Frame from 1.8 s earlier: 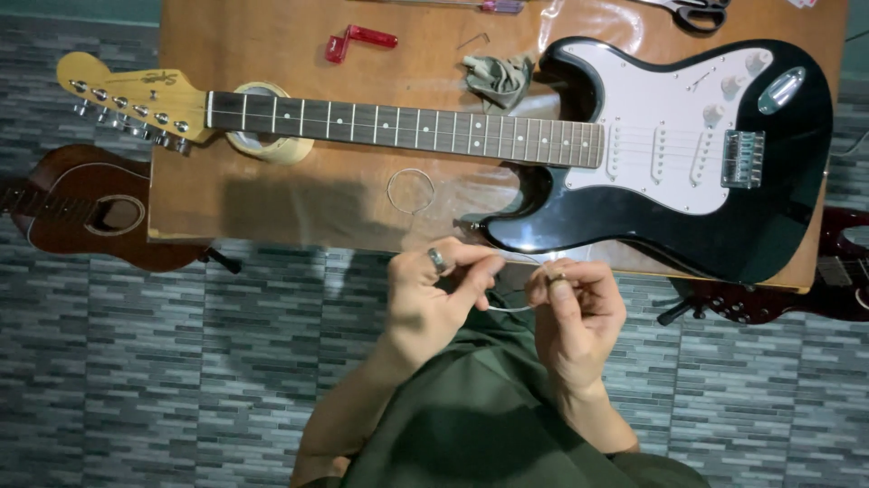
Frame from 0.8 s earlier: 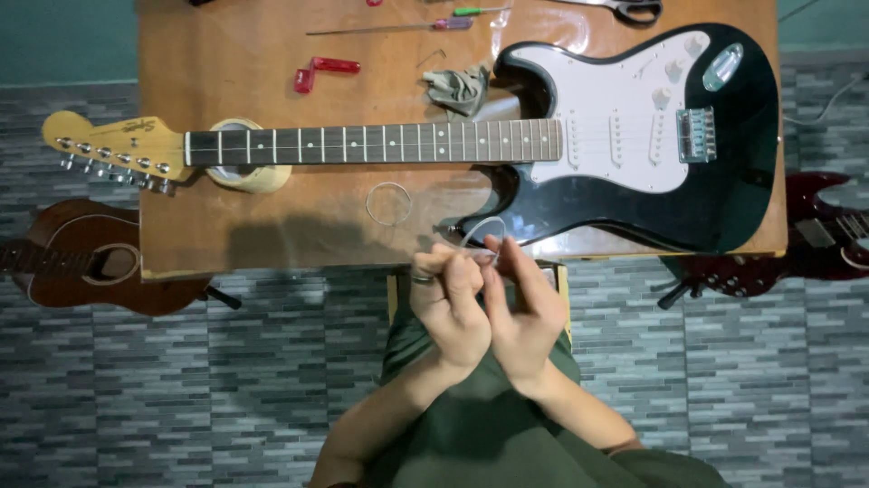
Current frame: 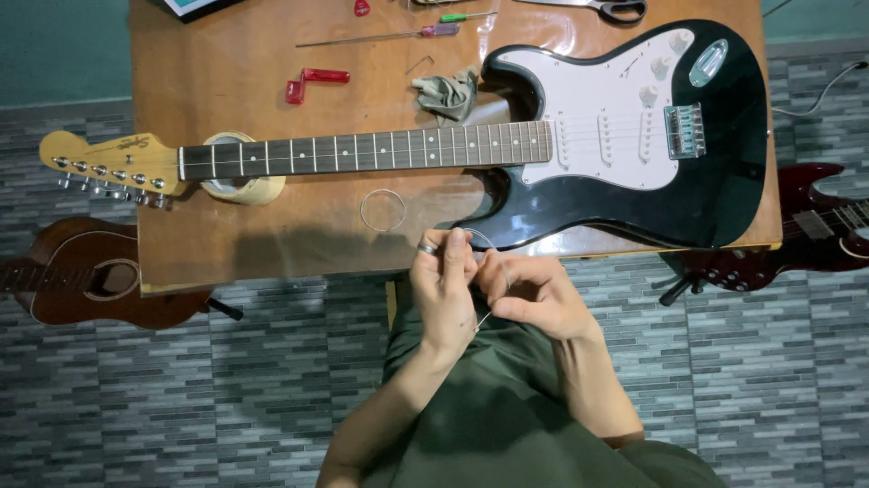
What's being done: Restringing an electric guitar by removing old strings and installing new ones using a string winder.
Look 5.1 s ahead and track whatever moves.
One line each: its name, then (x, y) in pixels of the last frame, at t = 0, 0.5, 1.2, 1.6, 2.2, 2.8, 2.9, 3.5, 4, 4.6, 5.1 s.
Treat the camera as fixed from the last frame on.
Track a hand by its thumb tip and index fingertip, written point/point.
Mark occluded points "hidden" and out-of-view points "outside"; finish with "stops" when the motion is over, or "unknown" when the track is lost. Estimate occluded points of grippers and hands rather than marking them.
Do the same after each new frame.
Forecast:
thin silver guitar string: (475, 252) (475, 232) (515, 245) (510, 249) (503, 271) (532, 236) (529, 242) (511, 248) (489, 272) (496, 239) (481, 264)
left hand: (451, 231)/(467, 238) (446, 211)/(459, 219) (500, 254)/(511, 233) (500, 247)/(508, 239) (497, 267)/(501, 257) (514, 289)/(509, 270) (520, 286)/(530, 275) (486, 246)/(483, 225) (469, 230)/(467, 209) (480, 236)/(466, 210) (445, 242)/(455, 230)
right hand: (485, 309)/(492, 307) (547, 233)/(551, 212) (556, 228)/(539, 220) (524, 244)/(513, 235) (506, 261)/(522, 259) (575, 214)/(572, 234) (567, 217)/(561, 234) (555, 232)/(527, 236) (527, 247)/(511, 228) (561, 254)/(542, 210) (538, 264)/(528, 258)

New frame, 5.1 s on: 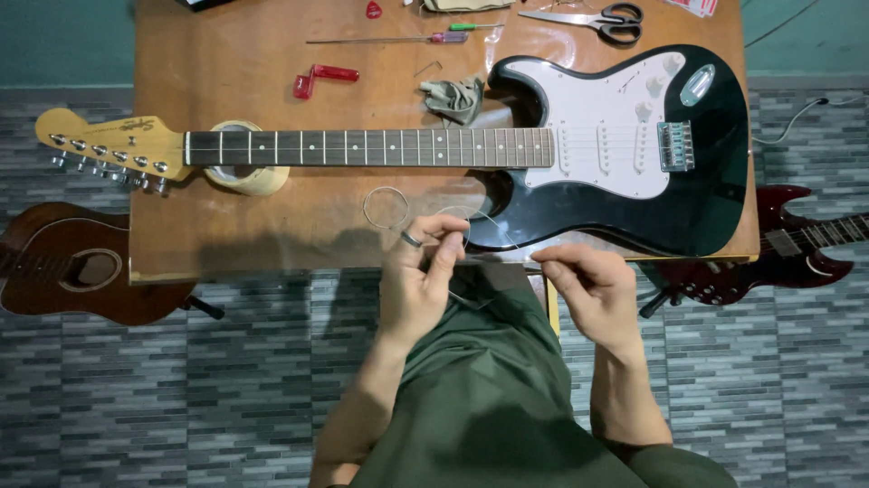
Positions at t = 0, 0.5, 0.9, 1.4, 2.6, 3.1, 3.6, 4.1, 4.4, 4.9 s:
thin silver guitar string: (489, 258) (467, 248) (459, 246) (466, 244) (551, 260) (567, 263) (518, 275) (524, 267) (506, 282) (551, 298)
left hand: (456, 234)/(465, 223) (409, 220)/(456, 210) (417, 220)/(445, 211) (436, 228)/(453, 200) (405, 264)/(413, 266) (432, 253)/(443, 274) (505, 261)/(493, 305) (498, 259)/(505, 252) (487, 250)/(492, 289) (352, 244)/(336, 231)
right hand: (543, 259)/(534, 253) (487, 278)/(472, 274) (516, 299)/(493, 267) (488, 240)/(467, 227) (740, 252)/(720, 249) (750, 283)/(751, 304) (526, 278)/(520, 274) (541, 265)/(534, 271) (530, 276)/(516, 278) (642, 316)/(628, 312)

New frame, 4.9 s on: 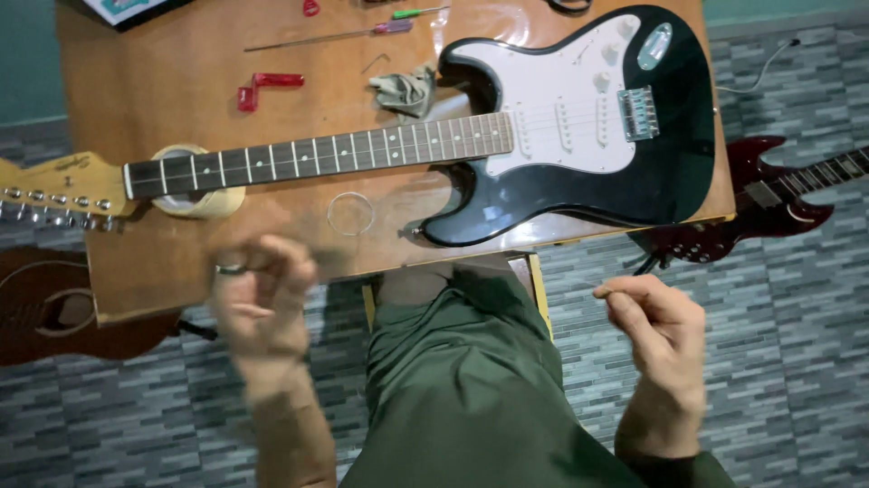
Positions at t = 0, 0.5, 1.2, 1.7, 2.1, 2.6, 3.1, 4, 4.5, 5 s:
thin silver guitar string: (523, 287) (555, 349) (637, 222) (647, 148) (640, 146) (652, 141) (678, 131) (664, 128) (722, 101) (750, 70)
left hand: (302, 264)/(285, 252) (446, 340)/(447, 347) (627, 212)/(645, 205) (634, 151)/(638, 148) (642, 134)/(649, 126) (654, 131)/(653, 118) (647, 119)/(646, 105) (655, 126)/(655, 119) (662, 120)/(676, 113) (641, 124)/(646, 107)
right hand: (614, 295)/(600, 293) outside (635, 228)/(641, 220) (639, 149)/(647, 126) (645, 151)/(635, 156) (643, 151)/(640, 156) (687, 136)/(682, 140) (662, 140)/(666, 127) (654, 177)/(665, 166) (696, 104)/(705, 103)

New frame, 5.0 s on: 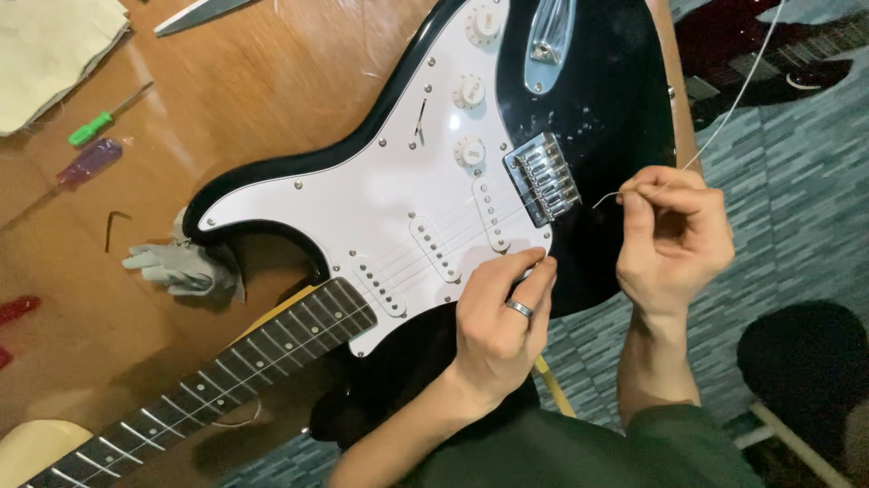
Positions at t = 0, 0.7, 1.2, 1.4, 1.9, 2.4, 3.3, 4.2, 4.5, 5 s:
thin silver guitar string: (720, 125) (691, 83) (723, 88) (722, 86) (649, 92) (638, 113) (624, 105) (629, 101) (639, 104) (641, 115)
left hand: (547, 274)/(548, 259) (530, 253)/(538, 252) (533, 242)/(540, 245) (535, 243)/(541, 243) (542, 251)/(544, 252) (545, 274)/(545, 267) (541, 278)/(546, 268) (564, 113)/(587, 111) (527, 172)/(580, 140) (532, 205)/(559, 155)
right hand: (632, 188)/(646, 195) (610, 169)/(621, 177) (618, 173)/(627, 183) (617, 173)/(625, 180) (593, 177)/(599, 174) (591, 180)/(584, 178) (589, 176)/(583, 178) (590, 172)/(584, 192) (593, 169)/(591, 186) (589, 170)/(587, 185)

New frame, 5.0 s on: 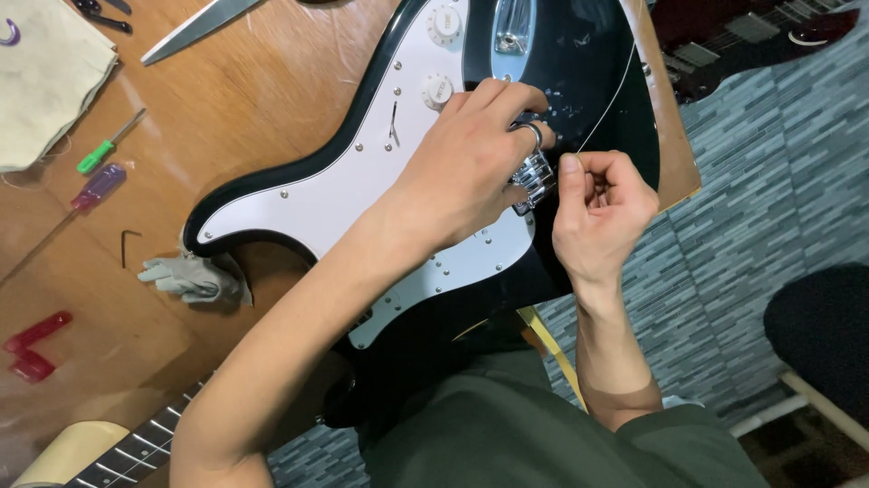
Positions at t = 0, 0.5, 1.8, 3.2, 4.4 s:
thin silver guitar string: (614, 98) (629, 100) (609, 92) (586, 87) (601, 123)
left hand: (516, 193)/(537, 144) (515, 192)/(537, 141) (516, 196)/(536, 138) (515, 171)/(523, 187) (401, 426)/(382, 427)
right hand: (568, 156)/(568, 170) (572, 166)/(568, 184) (574, 150)/(573, 156) (557, 149)/(560, 184) (654, 67)/(661, 102)

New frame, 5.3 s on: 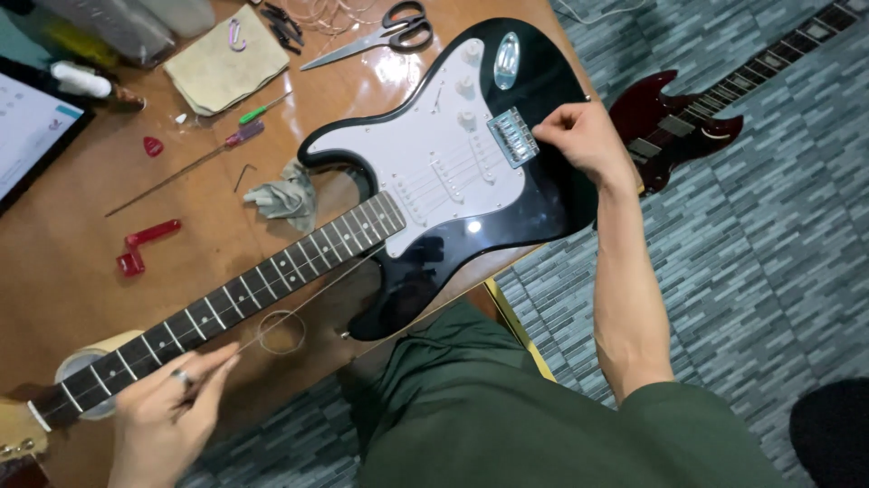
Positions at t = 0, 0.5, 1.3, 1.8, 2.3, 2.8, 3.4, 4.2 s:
thin silver guitar string: (367, 258) (309, 288) outside outside outside (0, 443) outside outside
left hand: (236, 360)/(239, 346) (140, 400)/(139, 394) outside outside outside outside outside outside
right hand: (537, 124)/(540, 133) (534, 138)/(524, 139) outside outside (8, 431)/(22, 435) (9, 431)/(23, 432) (6, 435)/(17, 437) (43, 413)/(31, 422)

